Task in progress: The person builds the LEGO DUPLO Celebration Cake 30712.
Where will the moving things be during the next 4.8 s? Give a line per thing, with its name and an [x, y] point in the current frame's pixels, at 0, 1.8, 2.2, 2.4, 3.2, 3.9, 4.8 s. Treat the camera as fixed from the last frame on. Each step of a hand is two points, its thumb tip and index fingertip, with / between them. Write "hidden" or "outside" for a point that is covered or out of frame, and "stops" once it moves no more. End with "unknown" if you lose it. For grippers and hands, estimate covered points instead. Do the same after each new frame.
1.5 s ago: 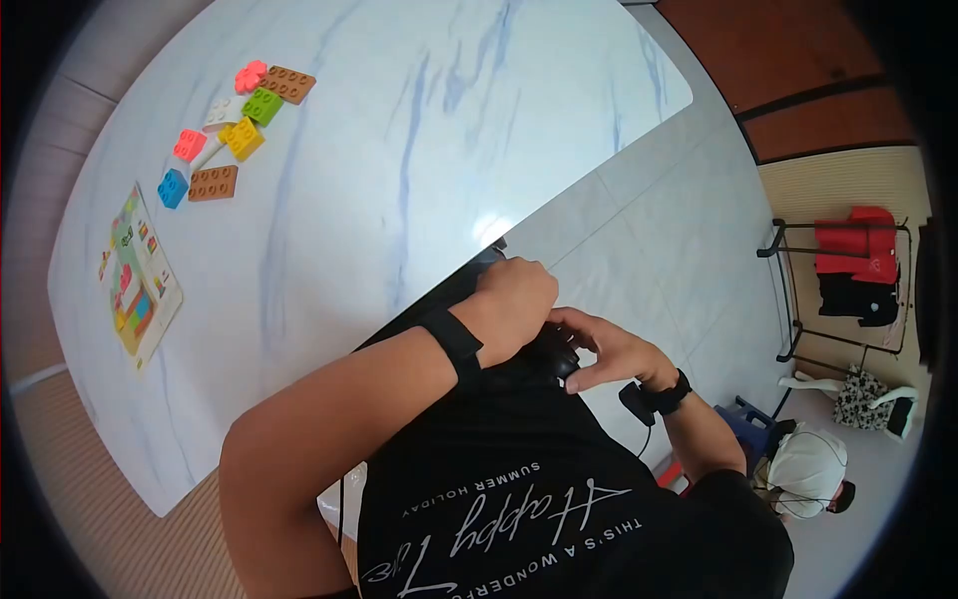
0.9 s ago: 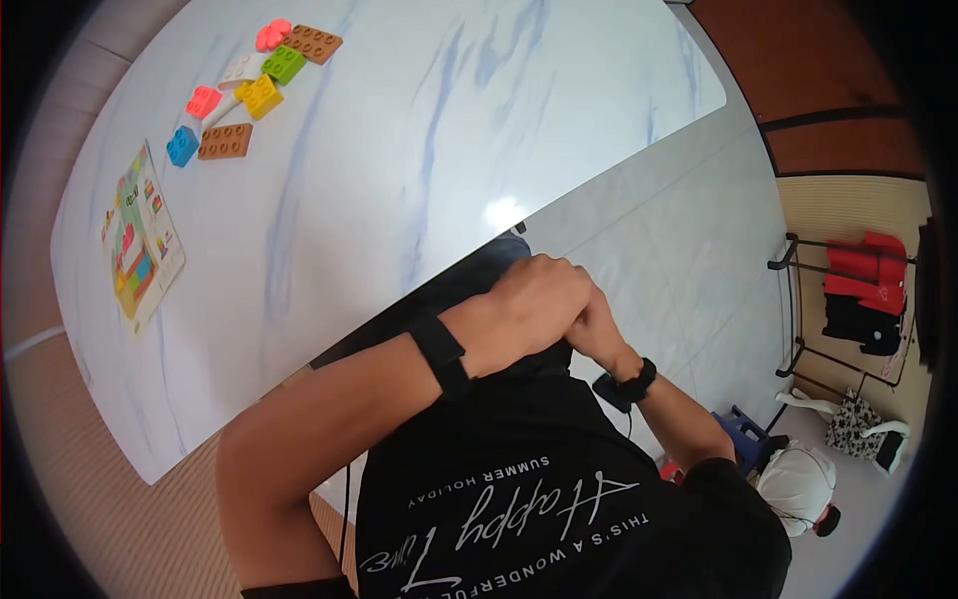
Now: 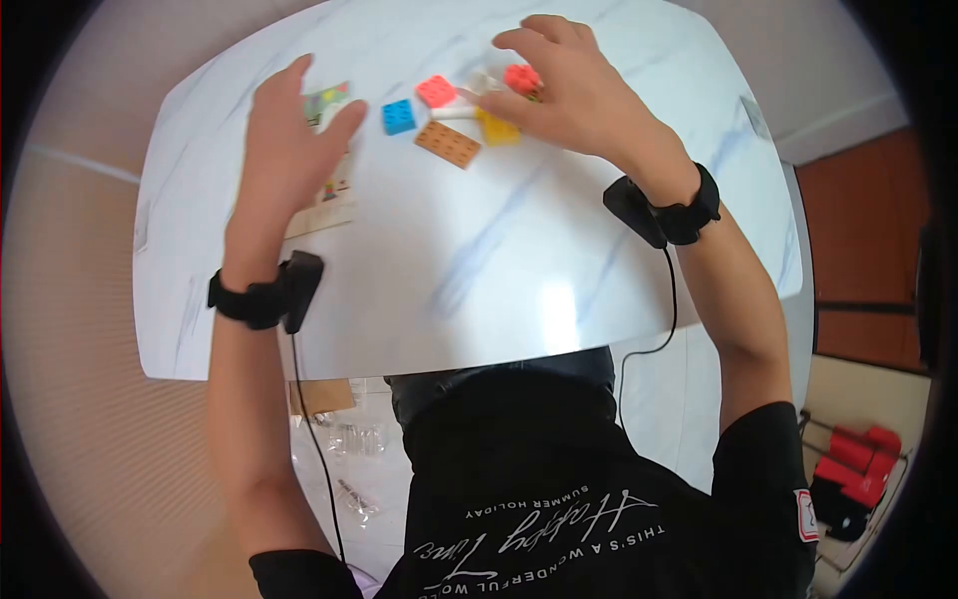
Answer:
left hand: [353, 103]/[306, 54] [419, 27]/outside [362, 20]/outside [371, 21]/outside [381, 39]/outside [374, 40]/outside [386, 46]/outside
right hand: [478, 95]/[489, 46] [526, 63]/[538, 27] [497, 79]/[518, 54] [492, 86]/[511, 65] [483, 84]/[501, 46] [511, 68]/[500, 43] [487, 122]/[486, 115]

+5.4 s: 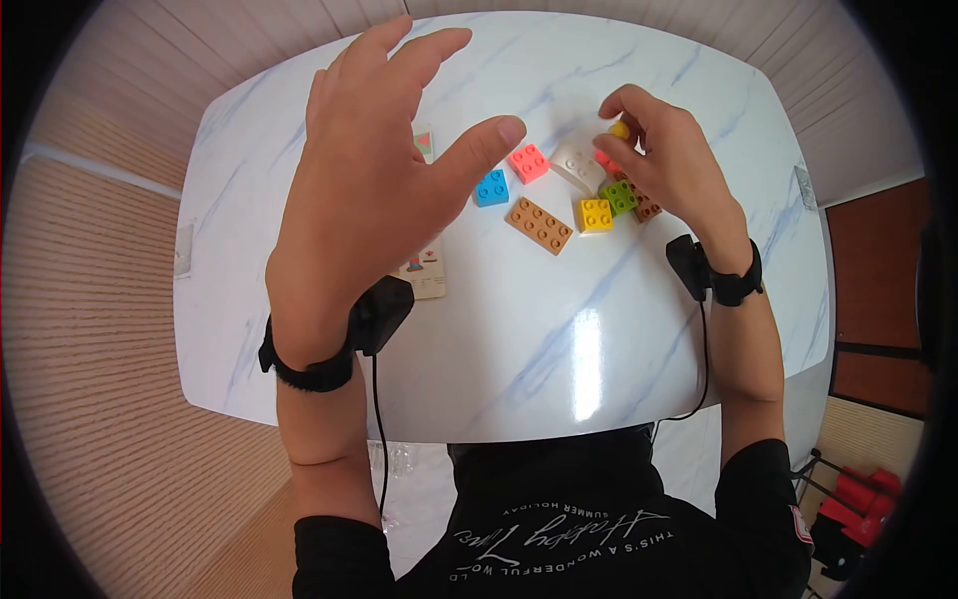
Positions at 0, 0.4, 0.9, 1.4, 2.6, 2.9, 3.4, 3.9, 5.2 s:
white toy candle with yellow flame: [620, 133] [598, 132] [594, 137] [589, 144] [590, 145] [592, 144] [595, 140] [477, 235] [487, 193]
white curved brick: [576, 168] [576, 168] [576, 168] [576, 168] [576, 168] [576, 168] [573, 161] [471, 248] [488, 210]
left hand: [523, 128]/[478, 29] [474, 121]/[450, 36] [472, 127]/[451, 42] unknown
right hand: [610, 128]/[611, 116] [588, 140]/[594, 131] [587, 148]/[588, 132] [587, 152]/[580, 134] [586, 151]/[582, 132] [590, 152]/[582, 127] [589, 148]/[582, 127] [479, 245]/[480, 223] [562, 161]/[569, 133]

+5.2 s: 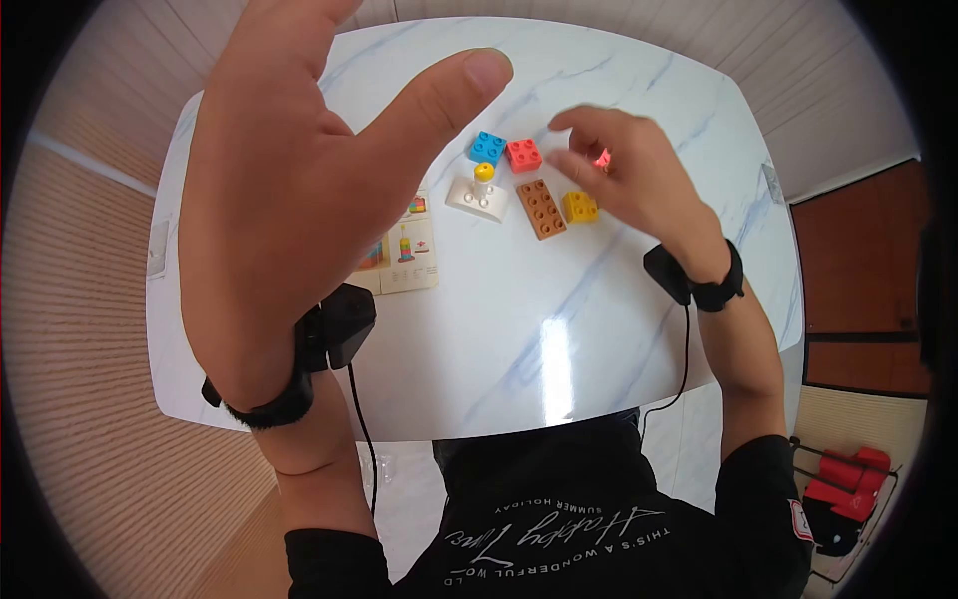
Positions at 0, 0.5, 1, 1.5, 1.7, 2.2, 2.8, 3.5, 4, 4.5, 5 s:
tan 2x4 plate: [540, 210] [535, 203] [566, 148] [632, 117] [611, 169] [571, 210] [572, 229] [566, 233] [564, 238] [561, 242] [556, 235]
right hand: [554, 151]/[560, 127] [538, 213]/[539, 175] [565, 174]/[566, 125] [620, 142]/[618, 94] [606, 185]/[594, 144] [591, 217]/[574, 172] [595, 191]/[591, 147] [607, 170]/[604, 136] [615, 146]/[613, 124] [605, 159]/[604, 128] [626, 144]/[629, 128]

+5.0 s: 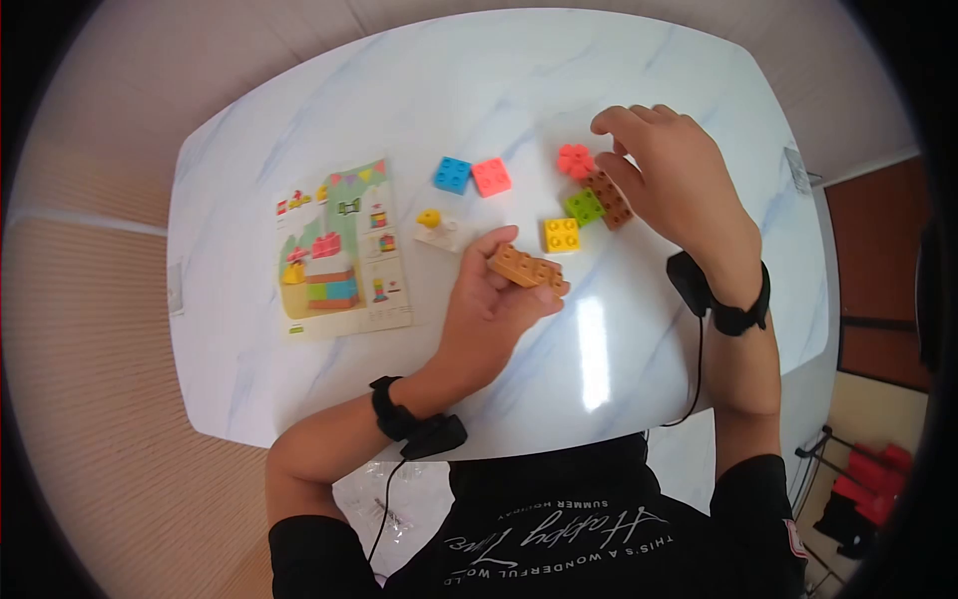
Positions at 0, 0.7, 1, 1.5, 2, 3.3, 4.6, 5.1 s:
tan 2x4 plate: [528, 271] [528, 269] [529, 271] [527, 268] [525, 274] [508, 290] [516, 270] [505, 276]
lime green 2x2 brick: [584, 207] [578, 205] [580, 187] [567, 176] [542, 210] [504, 254] [499, 242] [490, 240]
yellow 2x2 brick: [561, 235] [561, 235] [561, 235] [561, 235] [561, 235] [561, 235] [556, 250] [528, 267]
left hand: [540, 291]/[519, 228] [533, 283]/[515, 225] [535, 283]/[517, 225] [538, 280]/[519, 222] [518, 278]/[523, 230] [464, 242]/[529, 261] [489, 252]/[500, 219] [493, 251]/[499, 221]
right hand: [608, 154]/[610, 133] [597, 204]/[574, 184] [592, 195]/[573, 167] [591, 148]/[537, 121] [561, 218]/[516, 165] [526, 264]/[516, 234] [538, 228]/[568, 221] [494, 243]/[523, 226]

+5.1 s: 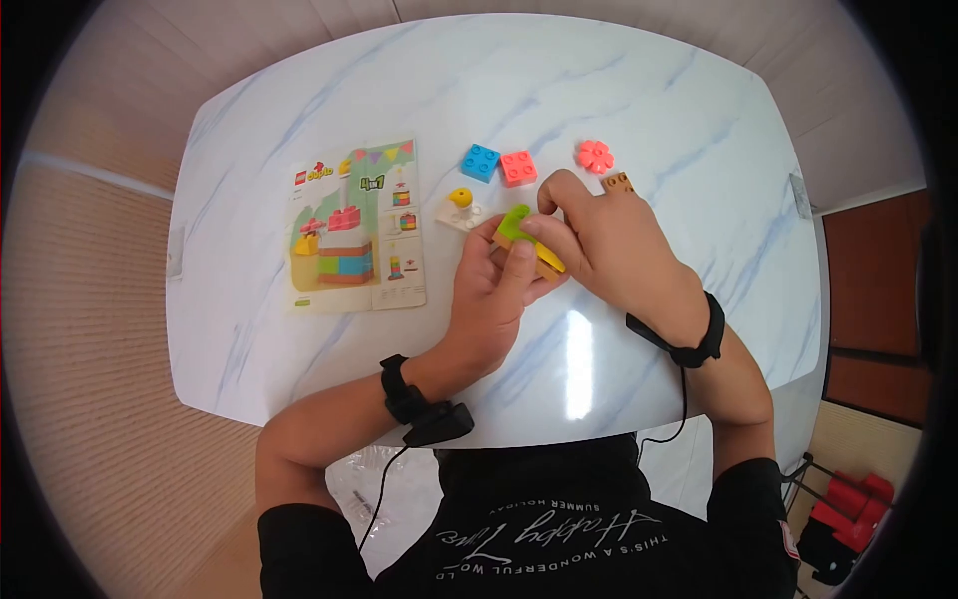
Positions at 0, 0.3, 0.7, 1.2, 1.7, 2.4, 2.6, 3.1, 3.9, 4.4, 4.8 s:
tan 2x4 plate: [527, 264] [529, 262] [524, 260] [527, 264] [535, 263] [521, 275] [512, 275] [522, 275] [539, 274] [540, 279] [535, 270]
lime green 2x2 brick: [516, 226] [526, 232] [522, 228] [526, 236] [540, 241] [528, 236] [520, 235] [515, 237] [551, 255] [556, 262] [546, 253]
yellow 2x2 brick: [549, 258] [557, 269] [552, 257] [560, 263] [572, 273] [542, 278] [535, 279] [535, 280] [574, 303] [586, 303] [584, 280]
blue 2x2 brick: [479, 162] [479, 162] [479, 162] [479, 162] [476, 160] [549, 225] [543, 235] [539, 233] [577, 249] [583, 251] [565, 238]
coral pink 2x2 brick: [518, 168] [518, 168] [518, 168] [518, 168] [518, 168] [518, 168] [518, 168] [518, 168] [518, 168] [519, 167] [578, 163]
left hand: [520, 236]/[525, 211] [536, 243]/[530, 216] [521, 240]/[526, 214] [537, 247]/[535, 216] [551, 252]/[545, 219] [516, 242]/[546, 230] [508, 239]/[544, 238] [511, 242]/[541, 238] [568, 262]/[563, 229] [585, 281]/[577, 252] [577, 272]/[563, 233]
right hand: [525, 227]/[551, 215] [534, 246]/[556, 214] [540, 277]/[546, 211] [572, 277]/[551, 205] [487, 165]/[477, 138] [579, 232]/[535, 207] [572, 248]/[532, 231] [548, 250]/[527, 214] [544, 163]/[521, 130] [532, 184]/[505, 146] [581, 175]/[581, 152]

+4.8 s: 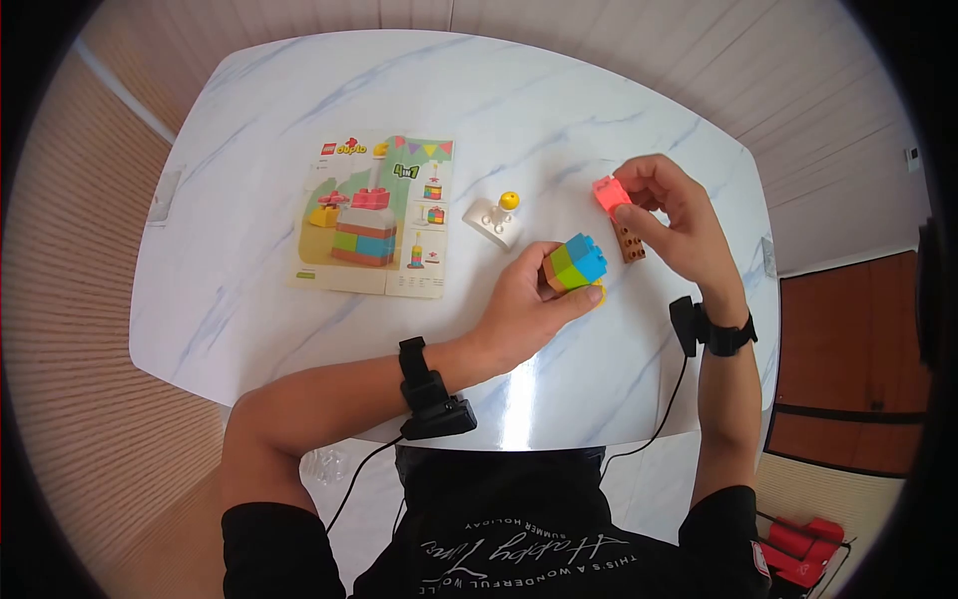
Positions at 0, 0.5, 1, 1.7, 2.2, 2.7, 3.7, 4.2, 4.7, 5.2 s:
lime green 2x2 brick: [567, 267] [560, 259] [554, 263] [550, 256] [557, 259] [557, 261] [551, 262] [553, 257] [549, 268] [543, 266]
yellow 2x2 brick: [597, 295] [588, 279] [583, 283] [581, 278] [591, 291] [589, 294] [587, 292] [588, 286] [576, 303] [572, 302]
blue 2x2 brick: [585, 256] [575, 241] [568, 243] [563, 238] [571, 243] [573, 246] [566, 244] [567, 239] [568, 253] [566, 255]
coral pink 2x2 brick: [611, 195] [617, 235] [596, 259] [588, 260] [595, 266] [597, 272] [592, 271] [596, 264] [593, 286] [591, 282]
coral pink flower piece: [608, 192] [608, 192] [608, 192] [608, 192] [608, 192] [610, 193] [589, 234] [591, 231] [595, 248] [598, 243]
left hand: [596, 286]/[581, 253] [587, 283]/[571, 247] [584, 275]/[568, 243] [581, 266]/[569, 243] [584, 264]/[572, 242] [589, 271]/[573, 245] [583, 263]/[569, 241] [581, 260]/[570, 237] [589, 272]/[573, 244] [573, 275]/[569, 240]
right hand: [617, 204]/[618, 185] [624, 243]/[625, 218] [602, 271]/[601, 244] [567, 292]/[591, 243] [623, 225]/[628, 202] [609, 203]/[613, 175] [595, 246]/[585, 220] [606, 242]/[585, 212] [606, 256]/[587, 228] [613, 250]/[595, 213]

